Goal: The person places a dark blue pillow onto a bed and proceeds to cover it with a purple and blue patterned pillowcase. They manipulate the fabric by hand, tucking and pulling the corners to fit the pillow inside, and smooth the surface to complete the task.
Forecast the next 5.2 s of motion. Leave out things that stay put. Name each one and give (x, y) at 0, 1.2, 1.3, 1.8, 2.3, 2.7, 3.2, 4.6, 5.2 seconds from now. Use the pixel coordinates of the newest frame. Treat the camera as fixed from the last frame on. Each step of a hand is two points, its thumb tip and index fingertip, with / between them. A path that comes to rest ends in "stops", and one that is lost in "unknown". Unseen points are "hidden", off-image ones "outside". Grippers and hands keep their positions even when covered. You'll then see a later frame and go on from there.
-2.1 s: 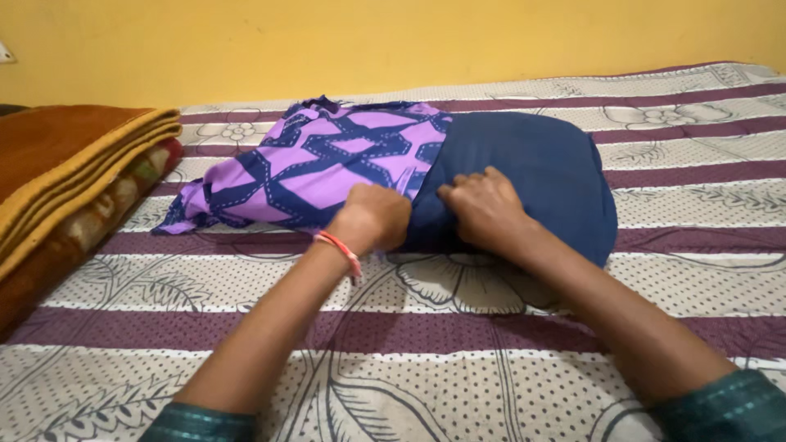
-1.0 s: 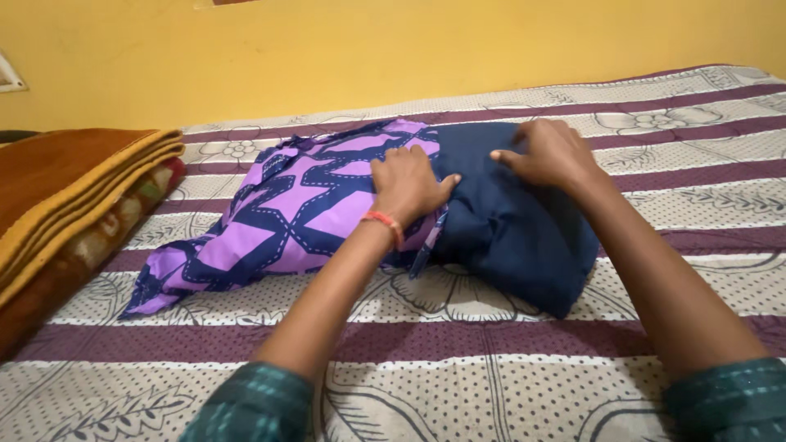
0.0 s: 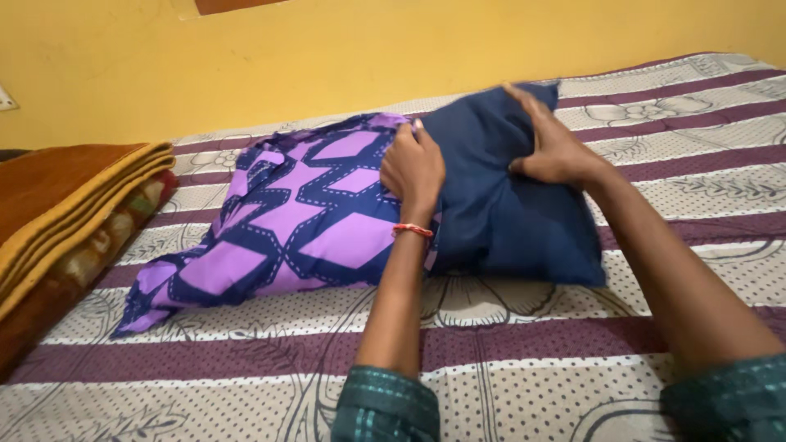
dark blue pillow: (491, 196) (498, 206) (497, 193) (487, 232) (482, 254) (483, 257) (481, 250) (483, 238) (484, 162)
purple and blue patterned pillowcase: (307, 215) (307, 225) (301, 219) (240, 258) (248, 283) (249, 278) (249, 276) (245, 278) (273, 122)
left hand: (417, 122)/(414, 133) (429, 111)/(429, 134) (436, 87)/(434, 107) (432, 89)/(425, 110) (450, 131)/(440, 151) (408, 166)/(380, 178) (395, 178)/(393, 177) (378, 127)/(383, 142) (457, 42)/(471, 44)
right hand: (509, 169)/(508, 84) (453, 165)/(462, 173) (433, 159)/(436, 167) (423, 147)/(409, 146) (434, 242)/(441, 243) (443, 245)/(466, 246) (461, 176)/(482, 142) (482, 176)/(500, 148) (501, 108)/(536, 85)

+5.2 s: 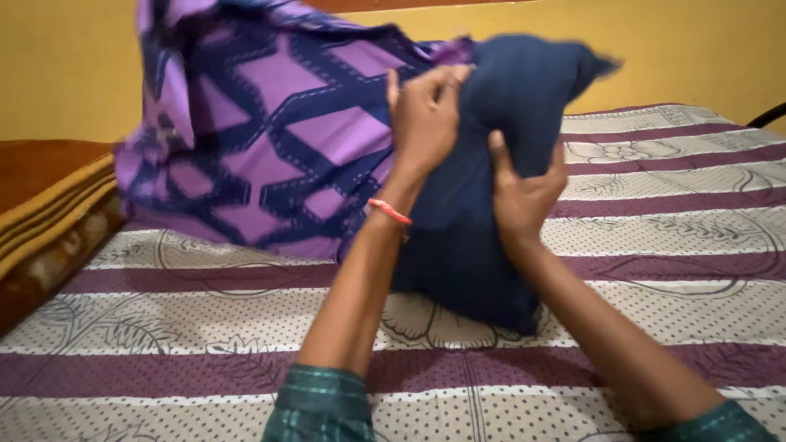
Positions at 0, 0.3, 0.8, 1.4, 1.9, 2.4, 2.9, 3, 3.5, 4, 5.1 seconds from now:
dark blue pillow: (479, 184) (470, 196) (455, 220) (457, 202) (475, 206) (495, 204) (462, 194) (460, 195) (471, 169) (453, 176) (457, 166)
purple and blue patterned pillowcase: (276, 135) (312, 122) (340, 169) (332, 165) (334, 173) (350, 160) (334, 171) (333, 172) (320, 122) (313, 80) (296, 125)
left hand: (457, 72)/(470, 75) (503, 96)/(504, 101) (443, 173)/(442, 166) (381, 178)/(381, 173) (441, 168)/(431, 176) (474, 181)/(465, 185) (367, 230)/(346, 228) (379, 239)/(355, 236) (417, 125)/(409, 128) (425, 81)/(426, 107) (407, 102)/(406, 120)
right hand: (497, 135)/(529, 116) (493, 151)/(542, 144) (503, 184)/(551, 173) (426, 296)/(414, 228) (430, 238)/(442, 228) (438, 239)/(445, 236) (444, 214)/(448, 209) (445, 211)/(449, 207) (483, 157)/(489, 144) (462, 149)/(463, 132) (447, 209)/(408, 168)

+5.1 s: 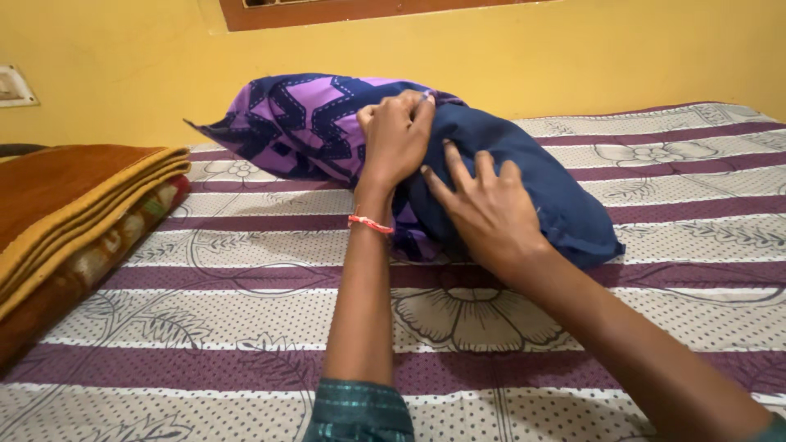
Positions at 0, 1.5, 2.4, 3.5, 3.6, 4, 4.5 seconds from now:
dark blue pillow: (479, 166) (528, 149) (484, 144) (411, 230) (412, 224) (432, 238) (432, 238)
purple and blue patterned pillowcase: (319, 123) (368, 116) (353, 112) (464, 152) (459, 151) (464, 156) (452, 166)
left hand: (430, 101)/(428, 119) (446, 197)/(416, 154) (431, 113)/(420, 89) (556, 212)/(568, 200) (563, 189)/(586, 164) (393, 167)/(422, 127) (375, 162)/(378, 158)
right hand: (468, 209)/(429, 166) (554, 154)/(645, 113) (485, 171)/(503, 168) (393, 274)/(412, 257) (389, 293)/(401, 278) (458, 253)/(453, 250) (511, 201)/(509, 204)

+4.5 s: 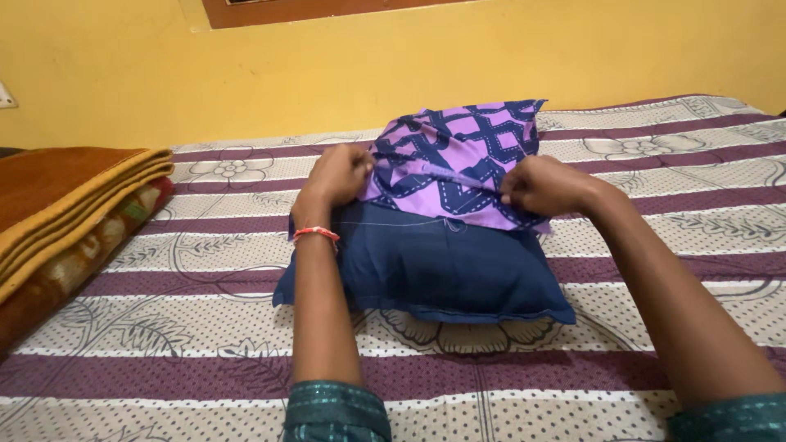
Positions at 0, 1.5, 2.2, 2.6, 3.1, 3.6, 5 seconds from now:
dark blue pillow: (430, 239) (435, 280) (424, 282) (438, 273) (441, 272) (455, 256) (463, 252)
left hand: (369, 164)/(373, 159) (431, 255)/(396, 213) (393, 188)/(393, 173) (391, 188)/(397, 171) (388, 178)/(393, 166) (438, 185)/(436, 190) (420, 236)/(406, 187)
right hand: (509, 201)/(506, 204) (503, 246)/(502, 237) (433, 309)/(428, 238) (410, 308)/(372, 273) (413, 308)/(375, 273) (425, 277)/(407, 253) (404, 303)/(413, 287)

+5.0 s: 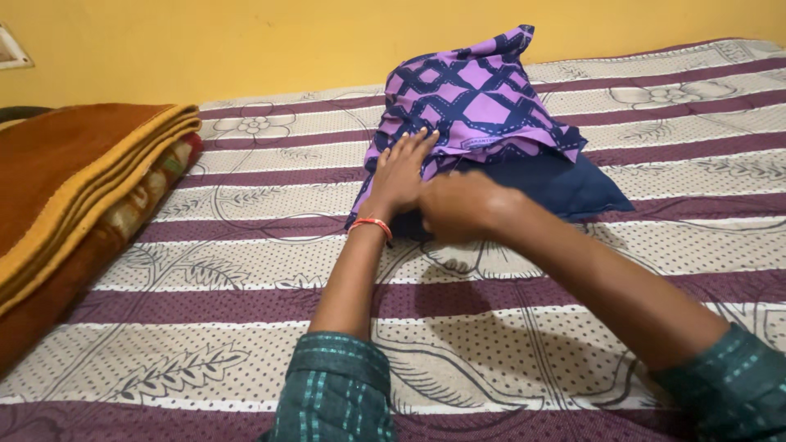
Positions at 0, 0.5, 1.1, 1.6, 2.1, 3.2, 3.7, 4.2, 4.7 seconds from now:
dark blue pillow: (497, 178) (468, 190) (476, 201) (476, 201) (468, 212) (474, 207) (499, 169) (511, 160) (512, 180)
purple and blue patterned pillowcase: (467, 110) (462, 115) (459, 113) (465, 130) (463, 132) (463, 132) (479, 106) (485, 105) (488, 117)
left hand: (447, 178)/(433, 135) (396, 173)/(384, 146) (381, 168)/(379, 175) (358, 169)/(362, 188) (373, 160)/(373, 172) (387, 148)/(388, 162) (377, 120)/(398, 100) (386, 142)/(377, 115) (393, 119)/(398, 141)
right hand: (438, 230)/(444, 219) (506, 160)/(506, 121) (544, 174)/(542, 170) (561, 133)/(566, 133) (418, 227)/(412, 183) (430, 173)/(435, 148) (418, 183)/(408, 95) (457, 144)/(439, 96) (440, 175)/(432, 110)

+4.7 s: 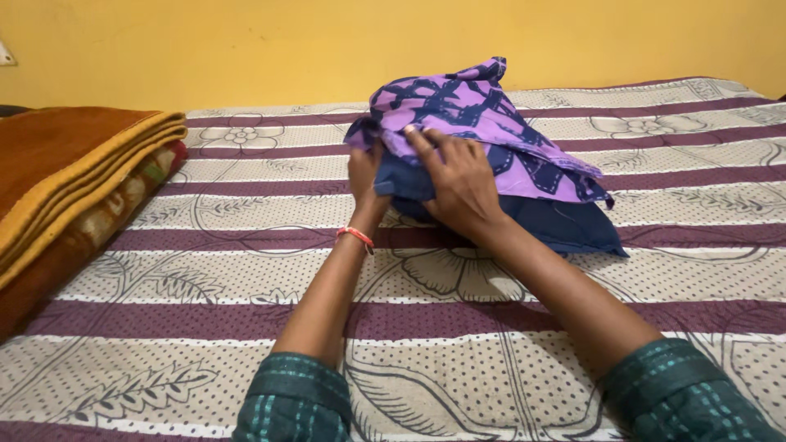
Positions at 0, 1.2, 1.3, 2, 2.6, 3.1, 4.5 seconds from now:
dark blue pillow: (491, 203) (523, 216) (523, 216) (510, 226) (516, 226) (511, 237) (325, 235)
purple and blue patterned pillowcase: (473, 135) (459, 141) (453, 141) (441, 155) (443, 150) (434, 150) (398, 153)
left hand: (379, 132)/(384, 155) (446, 83)/(432, 85) (426, 73)/(411, 75) (356, 37)/(352, 64) (465, 167)/(460, 164) (490, 177)/(487, 162) (422, 220)/(426, 214)
right hand: (423, 191)/(416, 126) (469, 210)/(477, 164) (482, 218)/(491, 180) (564, 145)/(577, 155) (579, 151)/(597, 152) (583, 181)/(600, 186) (446, 200)/(431, 187)

